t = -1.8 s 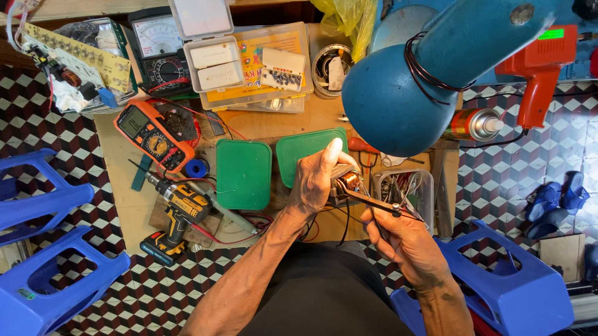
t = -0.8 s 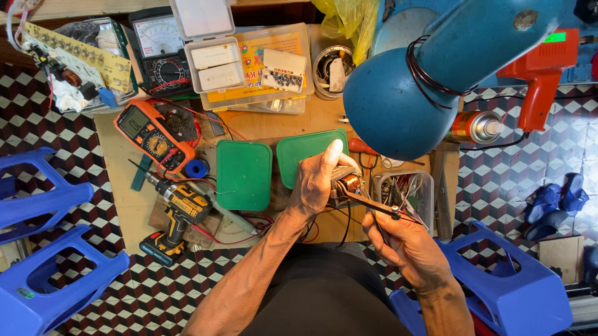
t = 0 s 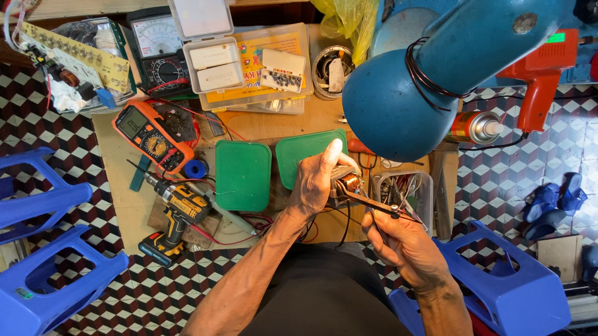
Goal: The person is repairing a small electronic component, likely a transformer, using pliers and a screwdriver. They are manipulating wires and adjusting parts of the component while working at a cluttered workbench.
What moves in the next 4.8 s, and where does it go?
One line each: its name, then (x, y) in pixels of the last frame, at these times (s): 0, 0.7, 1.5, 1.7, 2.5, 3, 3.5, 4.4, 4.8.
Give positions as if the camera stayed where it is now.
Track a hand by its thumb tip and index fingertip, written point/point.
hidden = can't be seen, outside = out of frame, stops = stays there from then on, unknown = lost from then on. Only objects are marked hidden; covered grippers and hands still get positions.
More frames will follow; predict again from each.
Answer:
metal tweezers: (376, 221) (375, 222) (373, 220) (370, 213) (415, 195) hidden hidden (388, 191) (386, 195)
left hand: (332, 144)/(352, 170) (332, 146)/(353, 171) (332, 145)/(353, 171) (332, 144)/(353, 171) (329, 139)/(353, 175) (336, 144)/(354, 176) (337, 145)/(352, 174) (331, 155)/(350, 177) (334, 159)/(348, 177)
right hand: (383, 213)/(366, 223) (383, 213)/(364, 224) (381, 214)/(365, 224) (377, 214)/(362, 223) (394, 205)/(391, 202) (374, 187)/(364, 186) (370, 189)/(364, 190) (370, 198)/(365, 188) (364, 200)/(362, 192)

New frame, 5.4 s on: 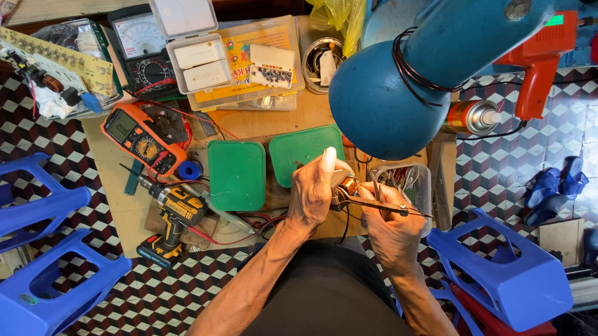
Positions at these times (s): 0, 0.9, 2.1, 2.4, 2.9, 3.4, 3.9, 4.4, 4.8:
copper-coil transformer with long metal prongs: (345, 187) (346, 187) (345, 186) (346, 185) (331, 178) (332, 178) (324, 179) (339, 179) (340, 178)
metal tweezers: (378, 192) (380, 193) (388, 186) (389, 185) (370, 197) (362, 196) (361, 186) (368, 184) (378, 190)
left hand: (326, 152)/(346, 172) (330, 153)/(347, 172) (325, 152)/(347, 169) (324, 149)/(347, 170) (306, 144)/(337, 167) (306, 143)/(337, 166) (307, 144)/(339, 169) (326, 162)/(338, 162) (356, 201)/(343, 164)
right hand: (362, 195)/(363, 186) (362, 194)/(366, 186) (365, 190)/(361, 189) (366, 191)/(362, 187) (373, 209)/(372, 194) (367, 203)/(365, 193) (368, 201)/(357, 197) (374, 199)/(370, 190) (382, 201)/(379, 192)

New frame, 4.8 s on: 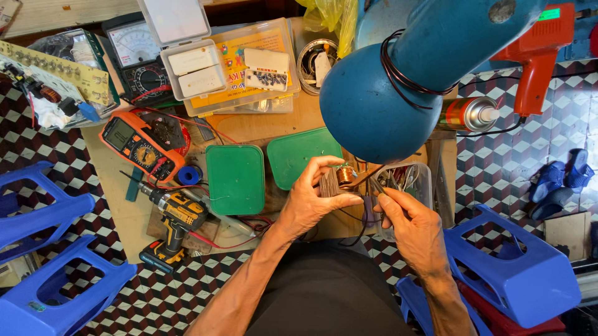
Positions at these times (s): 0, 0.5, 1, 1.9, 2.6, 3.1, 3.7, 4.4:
left hand: (356, 201)/(342, 164) (364, 204)/(349, 169) (364, 206)/(353, 173) (363, 207)/(355, 173) (363, 208)/(357, 176) stops

